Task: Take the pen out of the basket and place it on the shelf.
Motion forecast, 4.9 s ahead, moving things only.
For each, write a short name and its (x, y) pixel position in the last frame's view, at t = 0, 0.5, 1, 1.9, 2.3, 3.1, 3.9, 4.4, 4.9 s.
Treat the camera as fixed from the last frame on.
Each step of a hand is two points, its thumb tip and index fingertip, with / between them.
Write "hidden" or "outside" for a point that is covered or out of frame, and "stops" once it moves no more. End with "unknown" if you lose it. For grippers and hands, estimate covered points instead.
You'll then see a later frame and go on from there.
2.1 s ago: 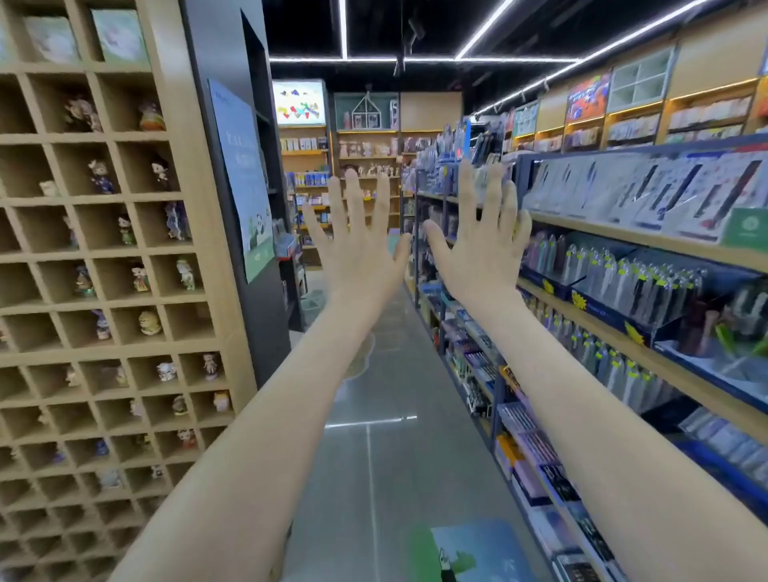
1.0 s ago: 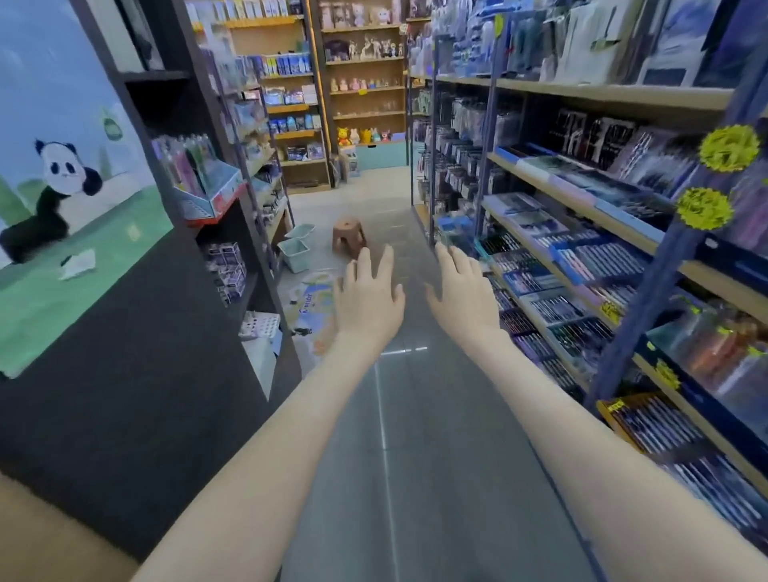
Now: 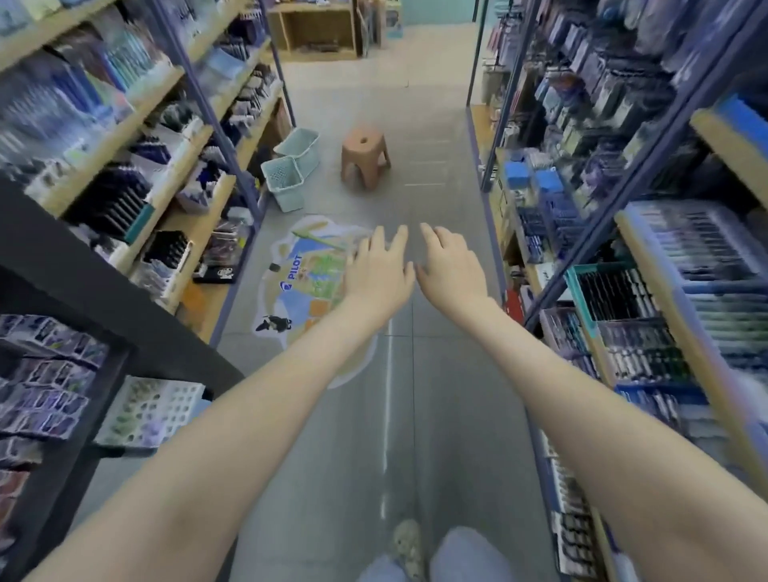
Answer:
left hand: (408, 262)/(399, 223) (386, 113)/(377, 92) (342, 46)/(330, 30) (288, 6)/(275, 0) (260, 21)/(249, 18) (282, 109)/(273, 112) (299, 142)/(291, 143) (302, 131)/(292, 129) (299, 147)/(292, 149)
right hand: (420, 263)/(429, 221) (395, 121)/(395, 95) (351, 55)/(348, 44) (296, 15)/(285, 6) (265, 25)/(253, 17) (288, 111)/(279, 111) (307, 141)/(295, 138) (309, 132)/(298, 130) (310, 148)/(300, 149)

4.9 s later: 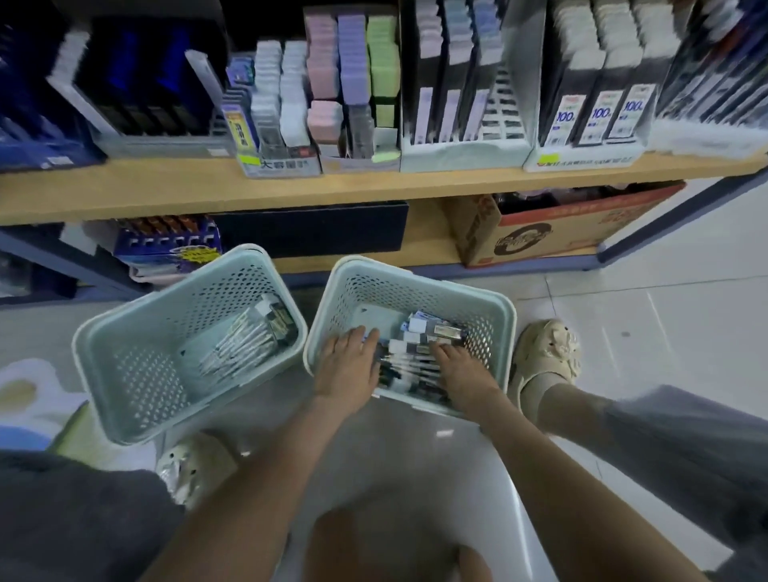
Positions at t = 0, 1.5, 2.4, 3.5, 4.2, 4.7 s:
bunch of white pens: (412, 365) (335, 314) (194, 361) hidden hidden hidden
left hand: (380, 352)/(376, 318) (346, 348)/(356, 335) (134, 375)/(129, 358) (160, 355)/(118, 314) (163, 354)/(120, 314) (167, 362)/(130, 319)
right hand: (444, 370)/(432, 333) (336, 322)/(326, 310) (218, 347)/(214, 346) (273, 343)/(258, 294) (269, 340)/(251, 314) (242, 315)/(241, 305)

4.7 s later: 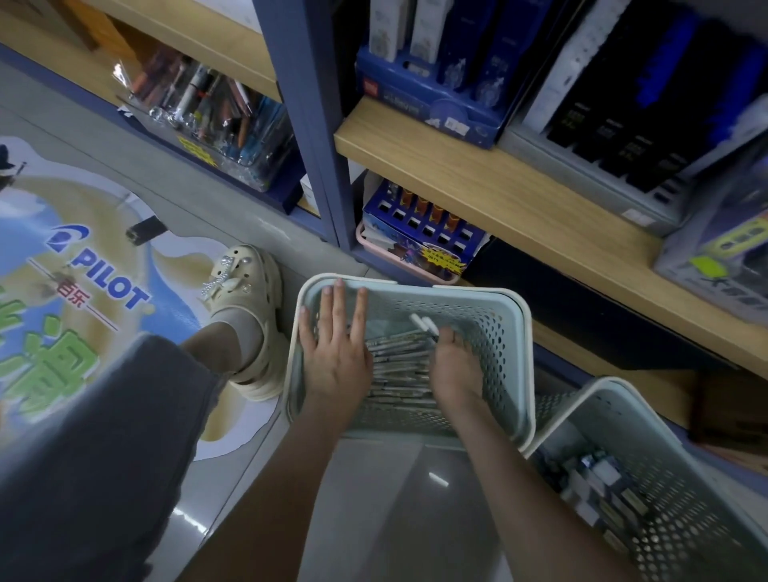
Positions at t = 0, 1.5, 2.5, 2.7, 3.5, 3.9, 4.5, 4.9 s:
small pencil lead cases: (427, 326) (435, 343) (435, 343) (430, 343) (496, 341) (549, 436) hidden hidden
left hand: (357, 352)/(354, 290) (428, 373)/(427, 334) (349, 344)/(337, 294) (346, 343)/(337, 298) (504, 410)/(528, 352) (550, 509)/(537, 460) (540, 502)/(538, 448) (335, 389)/(325, 362)
right hand: (441, 342)/(441, 327) (509, 385)/(530, 344) (435, 377)/(445, 328) (427, 386)/(439, 329) (547, 438)/(572, 371) (597, 557)/(619, 489) (603, 493)/(626, 445) (432, 382)/(433, 328)

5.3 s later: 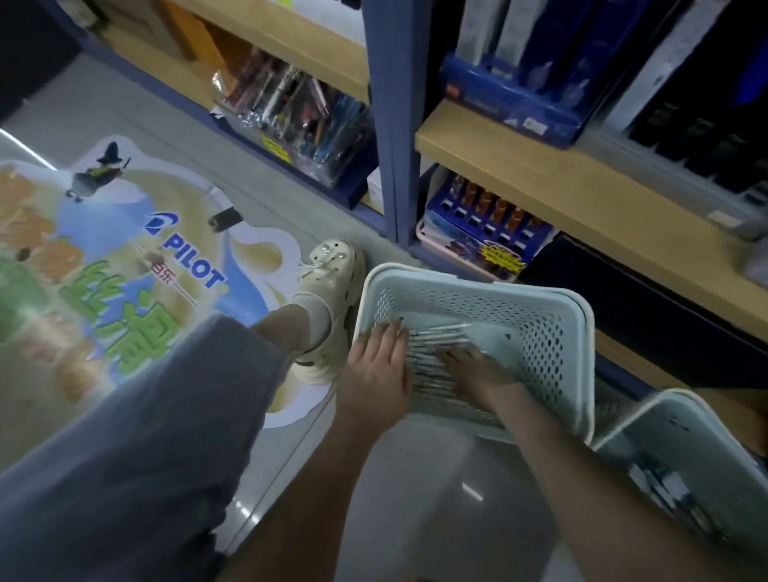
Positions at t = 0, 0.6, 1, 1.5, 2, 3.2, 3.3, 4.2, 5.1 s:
bunch of white pens: hidden hidden hidden (478, 346) outside hidden hidden hidden hidden
left hand: (400, 370)/(398, 340) (404, 324)/(417, 273) (405, 345)/(422, 296) (459, 366)/(460, 340) outside unknown
right hand: (457, 383)/(434, 345) (441, 382)/(433, 339) (462, 370)/(447, 344) (513, 369)/(488, 329) outside unknown

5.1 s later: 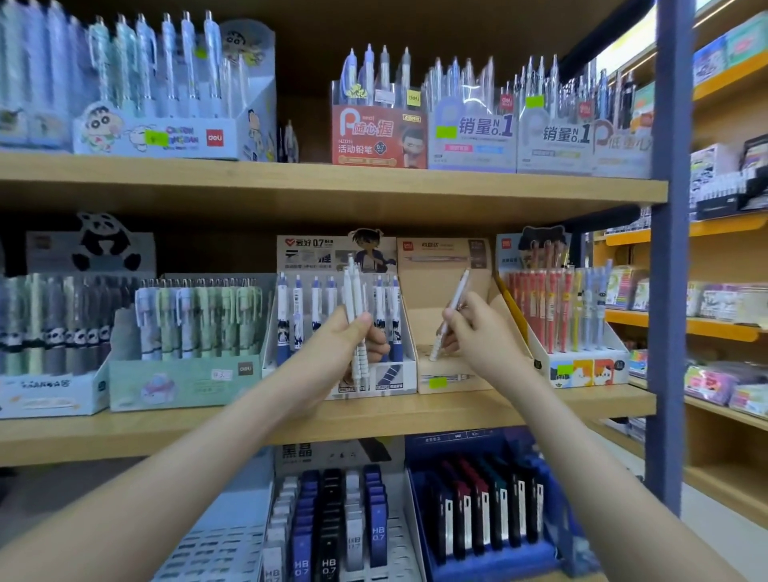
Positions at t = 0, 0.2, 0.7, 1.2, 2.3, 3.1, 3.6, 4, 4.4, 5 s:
bunch of white pens: (356, 322) (362, 321) (350, 313) (359, 314) (376, 302) (359, 311) (370, 312) (370, 319) (352, 313) hidden
white pen: (450, 314) (451, 315) (437, 297) (423, 305) (419, 310) stops
white pen: hidden hidden hidden hidden (423, 291) (425, 307) stops
white pen: hidden hidden hidden hidden hidden hidden hidden (456, 272) (437, 298) (427, 309)
left hand: (365, 312)/(377, 329) (371, 311)/(382, 329) (360, 300)/(373, 318) (372, 310)/(378, 311) (388, 300)/(404, 303) (372, 306)/(385, 308) (384, 311)/(398, 314) (387, 303)/(405, 302) (366, 299)/(384, 301) (385, 311)/(402, 314)
right hand: (445, 309)/(441, 310) (445, 310)/(442, 312) (431, 295)/(430, 298) (417, 304)/(417, 305) (431, 268)/(426, 277) (418, 302)/(416, 299) (422, 281)/(426, 274) (456, 263)/(448, 265) (430, 292)/(427, 289) (417, 318)/(423, 317)

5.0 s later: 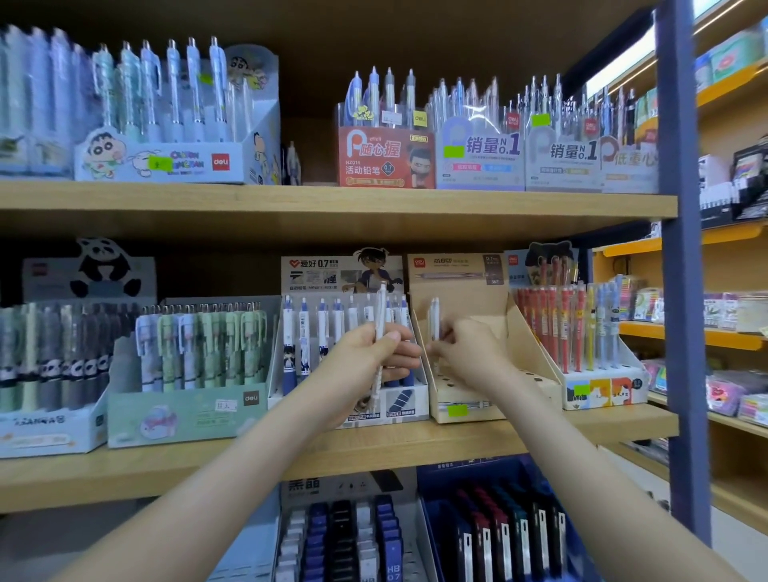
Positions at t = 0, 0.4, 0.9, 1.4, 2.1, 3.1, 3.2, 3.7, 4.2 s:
white pen: (378, 346) (416, 333) (452, 325) (449, 332) (439, 332) hidden hidden hidden hidden
left hand: (395, 333)/(413, 336) (432, 339)/(447, 344) (436, 419)/(442, 390) (436, 417)/(442, 390) (420, 416)/(432, 393) unknown
right hand: (427, 338)/(433, 337) (416, 324)/(409, 323) (453, 307)/(449, 312) (446, 325)/(455, 283) (431, 352)/(446, 283) outside outside outside outside

